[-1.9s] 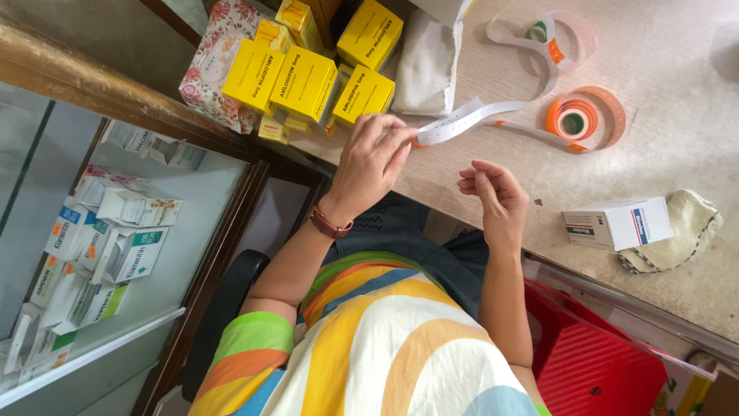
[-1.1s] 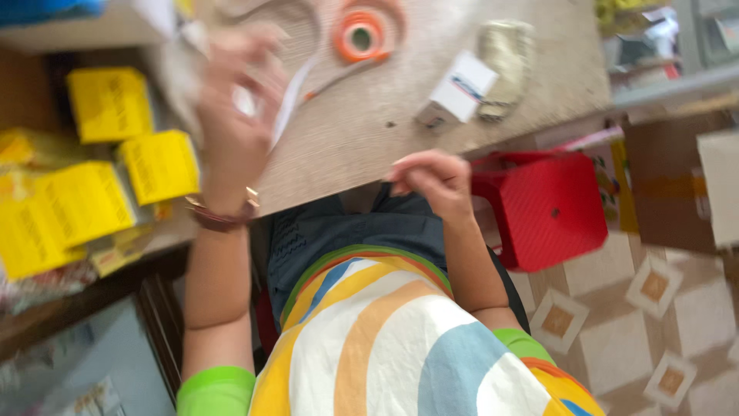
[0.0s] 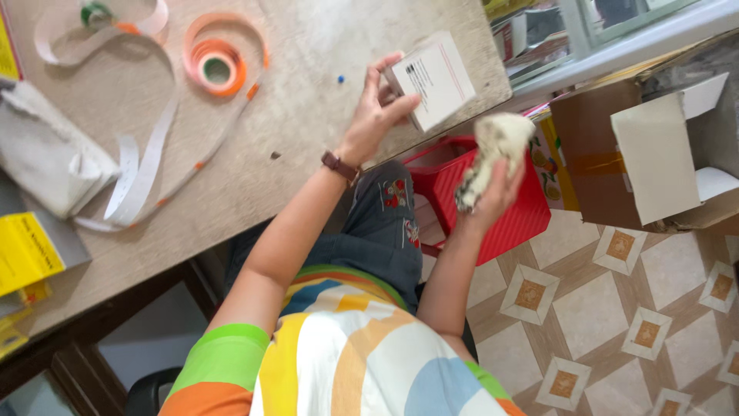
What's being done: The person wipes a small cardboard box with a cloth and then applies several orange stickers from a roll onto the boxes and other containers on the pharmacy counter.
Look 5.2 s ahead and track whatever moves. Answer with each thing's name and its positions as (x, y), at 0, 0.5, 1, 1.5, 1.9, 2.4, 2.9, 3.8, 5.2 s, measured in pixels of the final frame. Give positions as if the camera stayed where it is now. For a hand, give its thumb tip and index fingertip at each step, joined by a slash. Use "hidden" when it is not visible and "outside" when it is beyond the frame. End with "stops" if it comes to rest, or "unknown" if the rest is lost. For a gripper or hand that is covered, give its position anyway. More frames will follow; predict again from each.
small white medicine box: (432, 81) (376, 164) (307, 217) (300, 225) (301, 250) (258, 231) (293, 220) (302, 184) (386, 107)
cream wiping cloth: (494, 153) (411, 170) (360, 251) (277, 288) (295, 256) (271, 300) (256, 304) (400, 154) (402, 128)
orange sticker roll with trailing strip: (216, 69) (216, 69) (216, 69) (216, 69) (216, 69) (216, 69) (216, 69) (216, 69) (231, 100)
left hand: (414, 98)/(396, 53) (374, 194)/(370, 147) (316, 264)/(274, 191) (304, 279)/(253, 223) (279, 291)/(262, 230) (194, 260)/(197, 218) (227, 260)/(225, 230) (256, 219)/(238, 194) (274, 245)/(269, 236)
right hand: (500, 160)/(521, 146) (399, 200)/(411, 164) (365, 265)/(370, 241) (274, 301)/(266, 288) (287, 271)/(296, 248) (277, 314)/(271, 297) (280, 315)/(248, 311) (395, 172)/(404, 148) (278, 215)/(284, 178)

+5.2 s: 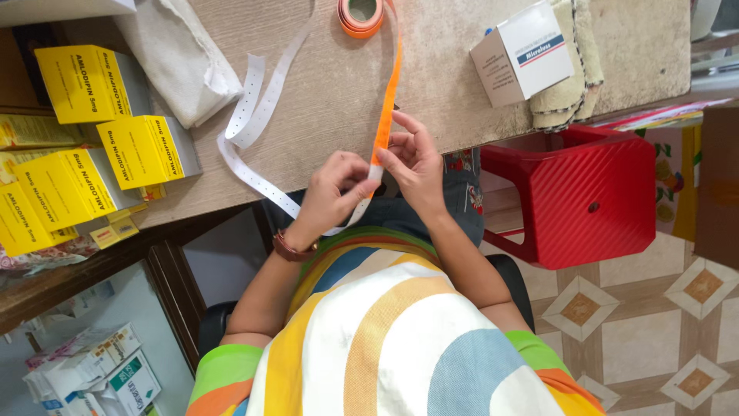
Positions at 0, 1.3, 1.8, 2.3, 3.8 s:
small white medicine box: (522, 55) (522, 55) (522, 55) (522, 55) (509, 138)
orange sticker roll with trailing strip: (361, 15) (352, 26) (348, 27) (351, 28) (362, 12)
left hand: (373, 181)/(369, 171) (367, 121)/(370, 115) (367, 119)/(370, 106) (362, 114)/(367, 101) (502, 181)/(515, 114)
right hand: (380, 152)/(394, 114) (380, 117)/(383, 101) (381, 111)/(381, 99) (395, 101)/(394, 94) (541, 149)/(541, 138)

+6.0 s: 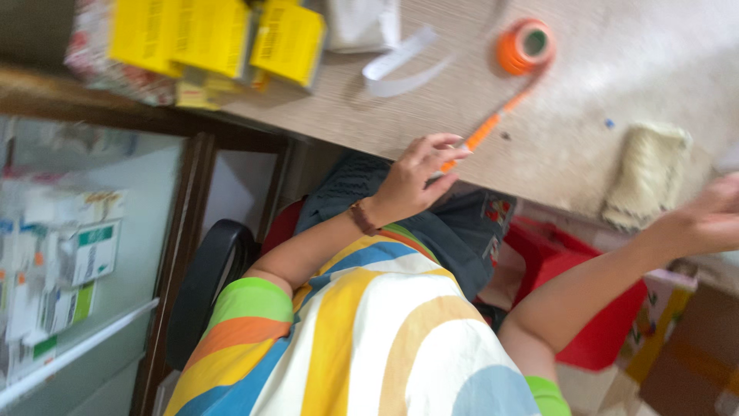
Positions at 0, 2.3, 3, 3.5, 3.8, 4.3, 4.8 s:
small white medicine box: (731, 164) outside hidden hidden hidden hidden hidden
cream wiping cloth: (647, 173) (633, 165) (510, 201) (574, 161) (626, 222) (634, 224) (579, 209)
blue Fever-Kids box: hidden outside (540, 172) (536, 186) (520, 209) (524, 211) (520, 194)
left hand: (455, 175)/(466, 151) outside (499, 141)/(531, 184) (507, 180)/(535, 179) (509, 215)/(524, 201) (505, 225)/(527, 212) (521, 173)/(542, 188)
right hand: (701, 175)/outside (658, 176)/(674, 160) (476, 213)/(498, 190) (544, 165)/(585, 146) (633, 220)/(655, 211) (617, 225)/(642, 221) (550, 224)/(583, 211)

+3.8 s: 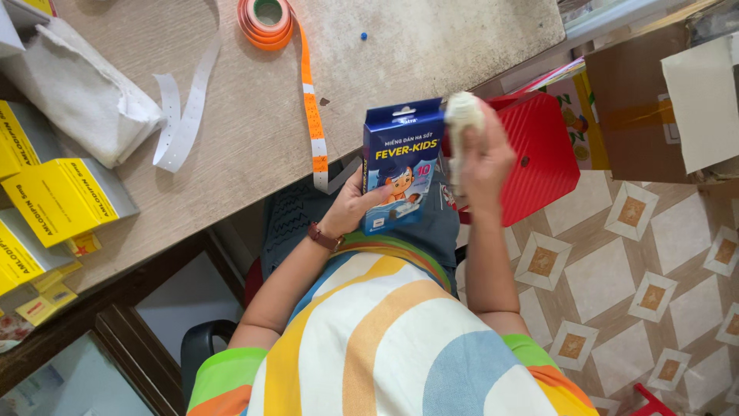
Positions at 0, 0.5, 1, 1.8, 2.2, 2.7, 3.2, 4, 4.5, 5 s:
cream wiping cloth: (462, 129) (459, 135) (420, 150) (429, 139) (372, 200) (438, 185) (451, 171) (477, 142) (415, 150) (320, 173)
blue Fever-Kids box: (401, 165) (404, 169) (385, 165) (396, 176) (393, 108) (408, 102) (406, 74) (424, 127) stops
left hand: (389, 189)/(393, 164) (393, 200)/(398, 175) (359, 160)/(389, 149) (376, 163)/(412, 155) (390, 132)/(430, 137) (385, 96)/(429, 118) (393, 93)/(353, 46) (132, 79)/(79, 56) unknown
right hand: (466, 122)/(477, 97) (454, 143)/(466, 125) (415, 179)/(427, 147) (432, 141)/(453, 109) (374, 226)/(378, 203) (412, 203)/(446, 172) (473, 163)/(458, 145) (500, 128)/(492, 111) (416, 151)/(426, 122) (327, 159)/(310, 144)

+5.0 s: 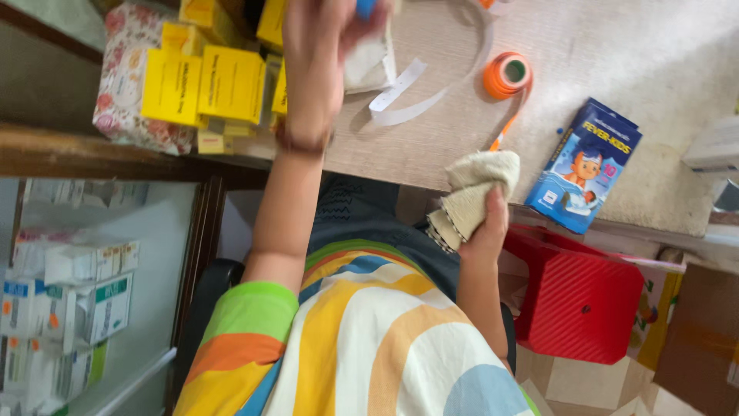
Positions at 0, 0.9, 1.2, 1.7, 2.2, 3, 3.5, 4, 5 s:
cream wiping cloth: (471, 196) (520, 273) (518, 287) (490, 285) (506, 280) (547, 306) (437, 287) (520, 290) (496, 272)
blue Fever-Kids box: hidden (478, 243) (489, 256) (497, 260) (483, 276) (472, 280) (480, 248) (475, 277) (468, 253)
right hand: (499, 190)/(484, 172) (514, 275)/(529, 261) (505, 302)/(536, 295) (478, 293)/(500, 285) (486, 288)/(506, 282) (544, 301)/(557, 291) (426, 305)/(431, 305) (518, 306)/(534, 288) (471, 284)/(497, 271)

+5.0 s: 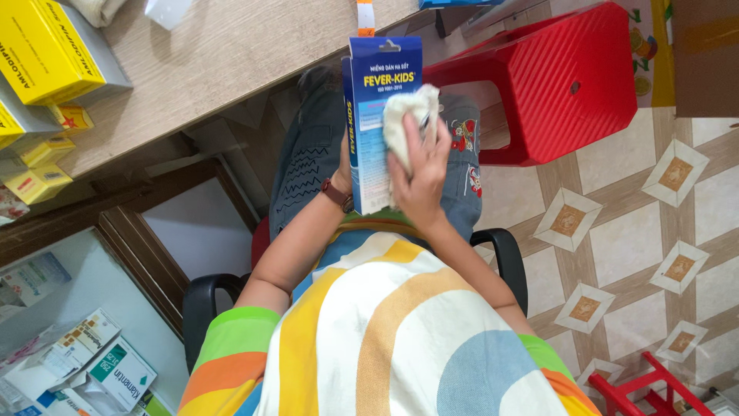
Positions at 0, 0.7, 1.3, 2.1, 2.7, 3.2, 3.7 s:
cream wiping cloth: (409, 121) (432, 134) (457, 160) (402, 112) (417, 190) (470, 207) (426, 184)
blue Fever-Kids box: (381, 121) (402, 122) (415, 99) (396, 149) (415, 105) (407, 92) (424, 49)
left hand: (354, 112)/(404, 107) (386, 120)/(394, 73) (357, 85)/(384, 61) (383, 118)/(413, 114) (385, 73)/(438, 84) (361, 66)/(436, 71) (366, 28)/(427, 28)
right hand: (393, 153)/(406, 119) (423, 164)/(419, 144) (434, 183)/(455, 166) (407, 149)/(389, 119) (426, 209)/(415, 195) (479, 216)/(476, 192) (450, 145)/(433, 147)

